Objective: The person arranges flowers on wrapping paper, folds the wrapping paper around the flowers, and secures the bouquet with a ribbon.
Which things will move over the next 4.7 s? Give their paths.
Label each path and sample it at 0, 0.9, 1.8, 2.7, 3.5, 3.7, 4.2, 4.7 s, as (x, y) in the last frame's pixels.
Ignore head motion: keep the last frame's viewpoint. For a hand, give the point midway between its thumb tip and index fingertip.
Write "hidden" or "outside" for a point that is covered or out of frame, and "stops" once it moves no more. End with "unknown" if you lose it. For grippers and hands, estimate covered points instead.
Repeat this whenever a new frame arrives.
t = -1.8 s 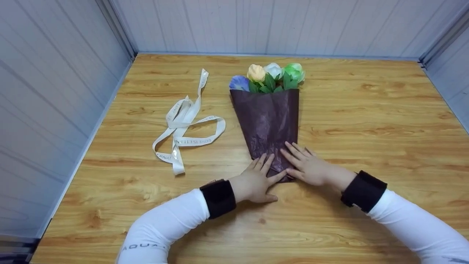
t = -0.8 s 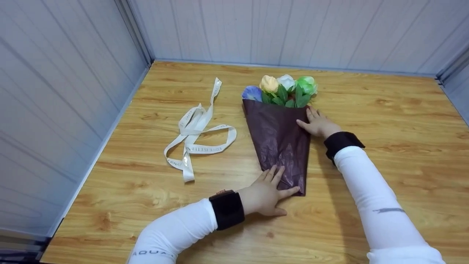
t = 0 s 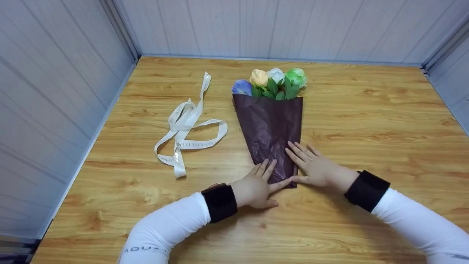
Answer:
flower bouquet in dark purple paper: (270, 123) (272, 126) (288, 119) (304, 107) (322, 93) (322, 89) (325, 86) (325, 87)
left hand: (284, 191) (268, 178) (281, 165) (297, 152) (295, 155) unknown
right hand: (286, 163) (277, 177) (285, 171) (299, 155) (308, 133) (309, 131) (312, 127) (312, 126)

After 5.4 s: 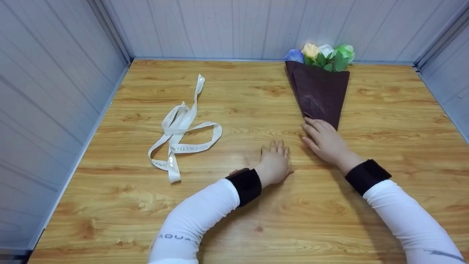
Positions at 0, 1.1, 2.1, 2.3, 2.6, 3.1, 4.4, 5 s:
white printed ribbon: (178, 132) (178, 132) (185, 137) (193, 136) (207, 136) (223, 142) (245, 153) (248, 151)
left hand: (289, 157) (228, 156) (230, 159) (246, 163) (249, 164) (243, 170) (188, 141) (184, 139)
right hand: (300, 130) (263, 149) (244, 154) (242, 159) (248, 161) (274, 151) (315, 152) (310, 158)

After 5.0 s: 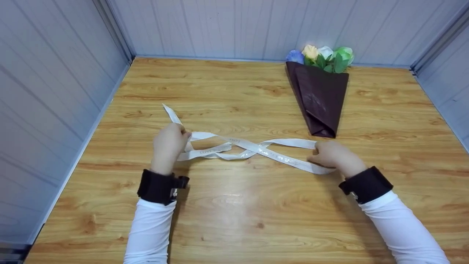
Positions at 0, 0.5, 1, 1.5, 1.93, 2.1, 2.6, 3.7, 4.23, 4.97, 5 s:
white printed ribbon: (249, 148) (248, 155) (249, 156) (251, 147) (253, 149) (256, 149) (261, 153) (280, 152) stops
left hand: (186, 135) (171, 131) (175, 130) (182, 136) (177, 139) (175, 139) (180, 144) (212, 125) (276, 111) (293, 109) (294, 109)
right hand: (310, 157) (334, 163) (290, 171) (310, 152) (336, 156) (343, 158) (352, 161) (329, 111) (338, 111) (327, 118) (327, 119)

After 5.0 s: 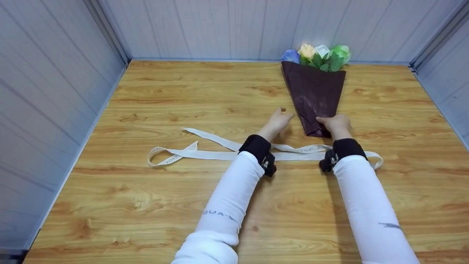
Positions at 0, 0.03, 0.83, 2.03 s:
flower bouquet in dark purple paper: (315, 87) (315, 87) (313, 88) (302, 90)
right hand: (323, 118) (323, 118) (313, 118) (304, 117)

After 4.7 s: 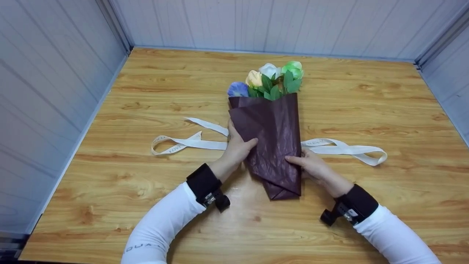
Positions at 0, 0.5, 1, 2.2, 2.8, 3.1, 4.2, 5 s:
white printed ribbon: (225, 146) (225, 146) (207, 145) (251, 137) (272, 115) (276, 112) (258, 133) (258, 136)
left hand: (240, 127) (243, 130) (236, 139) (253, 143) (281, 114) (280, 111) (266, 106) (275, 109)
right hand: (283, 153) (285, 146) (266, 146) (268, 146) (268, 146) (268, 146) (274, 139) (329, 142)

